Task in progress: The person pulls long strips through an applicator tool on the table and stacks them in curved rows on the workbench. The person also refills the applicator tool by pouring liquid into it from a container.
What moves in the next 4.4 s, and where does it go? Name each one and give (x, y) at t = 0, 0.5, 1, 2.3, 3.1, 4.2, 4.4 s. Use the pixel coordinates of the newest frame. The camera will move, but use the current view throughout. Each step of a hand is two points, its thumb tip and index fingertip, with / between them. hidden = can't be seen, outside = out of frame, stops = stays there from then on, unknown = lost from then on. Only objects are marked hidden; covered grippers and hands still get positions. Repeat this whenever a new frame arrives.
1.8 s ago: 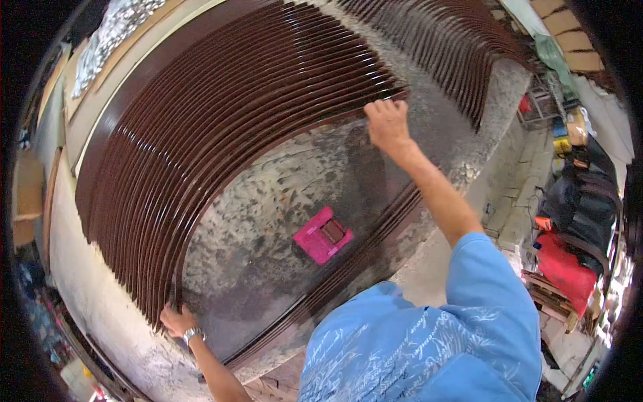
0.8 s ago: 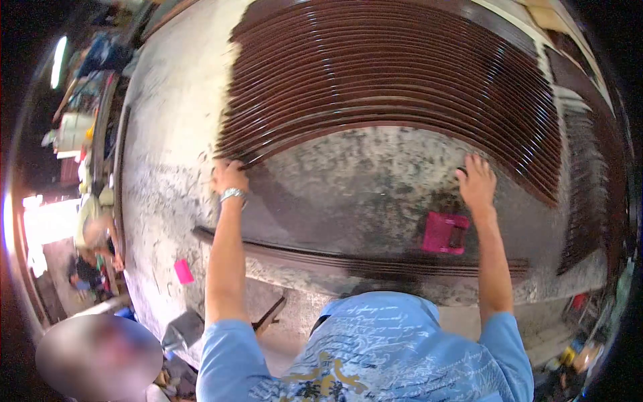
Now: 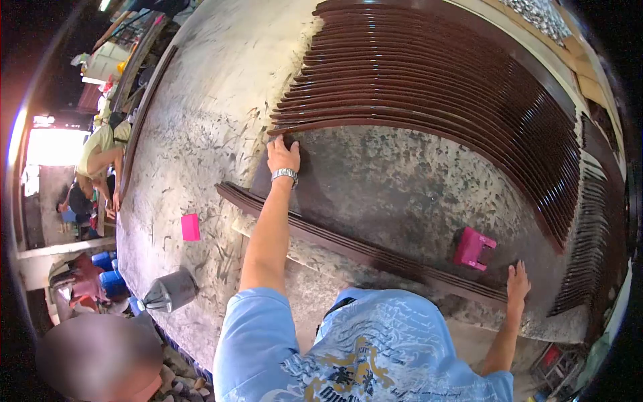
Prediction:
long brown leather strip: (435, 132) (453, 128) stops
long brown leather strip: hidden hidden (480, 289) (606, 297) (616, 276) (409, 259) (394, 245)
left hand: (296, 144)/(282, 137) (318, 174)/(308, 166) (420, 289)/(428, 280) unknown
right hand: (511, 267)/(521, 259) (503, 269)/(517, 262) (504, 301)/(511, 294) (510, 280)/(509, 277) (505, 271)/(506, 268) (508, 316)/(511, 309) (477, 296)/(479, 288)

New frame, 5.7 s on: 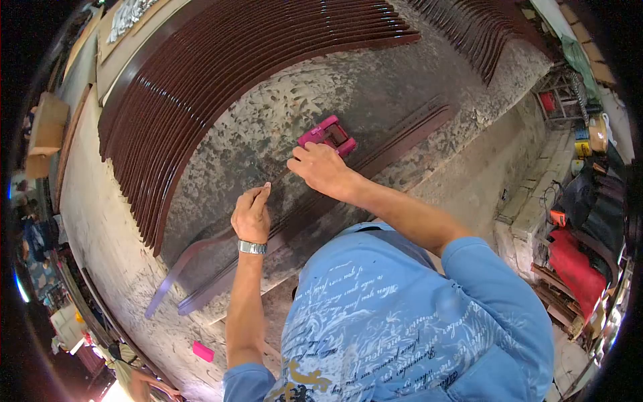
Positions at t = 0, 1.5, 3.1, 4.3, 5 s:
long brown leather strip: (281, 174) (370, 112) (285, 145) (283, 176) (361, 119)
left hand: (261, 197)/(269, 186) (332, 139)/(329, 139) (126, 309)/(125, 309) (159, 307)/(160, 313) (232, 228)/(230, 230)
right hand: (302, 170)/(299, 168) (491, 80)/(490, 74) (448, 103)/(441, 95) (409, 109)/(407, 106) (509, 94)/(509, 90)

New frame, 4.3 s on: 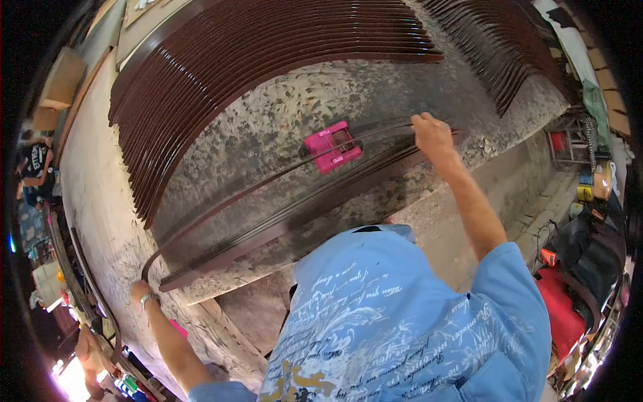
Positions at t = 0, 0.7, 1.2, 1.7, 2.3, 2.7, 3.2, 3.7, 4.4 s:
long brown leather strip: (284, 172) (370, 130) (465, 116) (502, 124) (320, 126) (261, 108) (258, 109) (275, 102) (288, 96)
left hand: (141, 279)/(141, 286) (226, 214)/(223, 217) (322, 150)/(320, 151) (395, 118)/(395, 117) (137, 218)/(130, 217) (174, 251)/(176, 248) (183, 222)/(166, 213) (184, 220)/(177, 211) (201, 250)/(210, 254)
right hand: (419, 128)/(417, 125) (520, 129)/(521, 125) (568, 163)/(570, 158) (604, 204)/(607, 200) (514, 69)/(514, 65) (418, 90)/(417, 90) (415, 100)/(411, 85) (414, 94)/(408, 86) (401, 142)/(399, 149)

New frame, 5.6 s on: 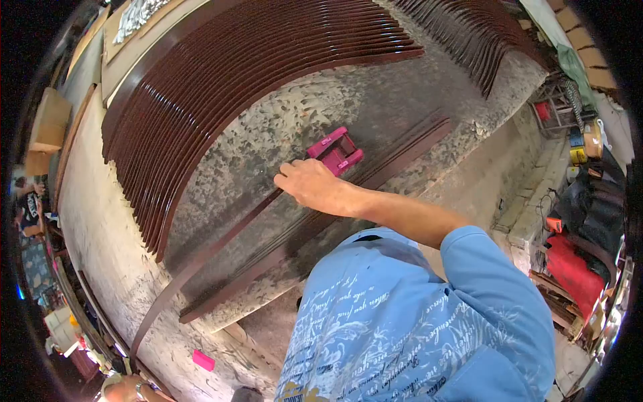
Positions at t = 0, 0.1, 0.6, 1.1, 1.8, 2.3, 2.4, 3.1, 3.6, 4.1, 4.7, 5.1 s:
long brown leather strip: (196, 263) (205, 252) (274, 189) (326, 151) (400, 109) (273, 116) (273, 122) (279, 131) (280, 137) (267, 114) (281, 95) (276, 100)
left hand: (131, 372)/(129, 374) (134, 371)/(132, 373) (161, 306)/(160, 310) (219, 243)/(216, 242) (259, 158)/(251, 148) (178, 250)/(178, 253) (189, 252)/(191, 254) (206, 236)/(189, 228) (201, 221)/(197, 216) (192, 202)/(185, 196) (289, 214)/(256, 209) unknown
right hand: (294, 189)/(287, 184) (303, 183)/(296, 178) (390, 123)/(384, 118) (473, 93)/(471, 87) (539, 102)/(540, 96) (428, 69)/(430, 66) (413, 80)/(417, 78) (408, 94)/(401, 82) (392, 82)/(388, 76) (379, 69)/(375, 61) (436, 73)/(431, 63) (430, 58)/(425, 52)

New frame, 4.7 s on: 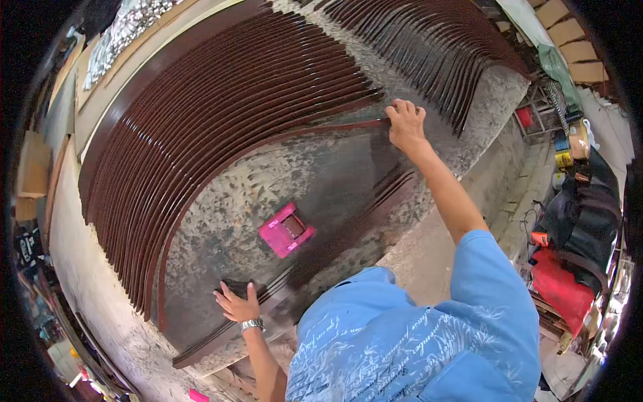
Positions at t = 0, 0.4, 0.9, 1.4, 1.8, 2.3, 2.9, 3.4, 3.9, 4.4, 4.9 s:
long brown leather strip: (232, 164) (228, 169) (229, 167) (230, 169) (222, 176) (221, 180) (220, 181) (214, 180) (214, 180) (214, 180) (212, 189)
right hand: (396, 123)/(389, 112) (390, 103)/(384, 97) (409, 132)/(411, 119) (399, 104)/(397, 90) (377, 103)/(365, 101) (357, 108)/(344, 110) (367, 106)/(355, 105) (414, 125)/(410, 114) (334, 151)/(328, 141) (209, 239)/(201, 216) (194, 239)/(189, 217)

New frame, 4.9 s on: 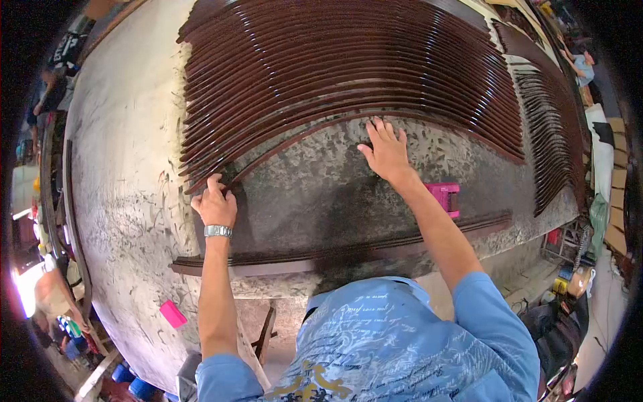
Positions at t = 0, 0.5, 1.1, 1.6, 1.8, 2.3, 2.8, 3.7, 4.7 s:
long brown leather strip: (357, 115) (363, 112) (326, 121) (312, 125) (310, 126) (322, 125) (309, 128) (301, 130) (314, 126)
left hand: (227, 194)/(219, 176) (217, 191)/(207, 173) (198, 206)/(186, 187) (198, 206)/(173, 197) (200, 204)/(172, 193) (244, 236)/(204, 224) (245, 235)/(204, 223) (245, 236)/(204, 223) (232, 233)/(202, 227)
right hand: (361, 147)/(371, 125) (372, 141)/(385, 120) (397, 159)/(410, 137) (389, 172)/(397, 149) (390, 171)/(399, 148) (283, 184)/(283, 150) (269, 179)/(264, 146) (249, 191)/(243, 158) (312, 187)/(313, 162)

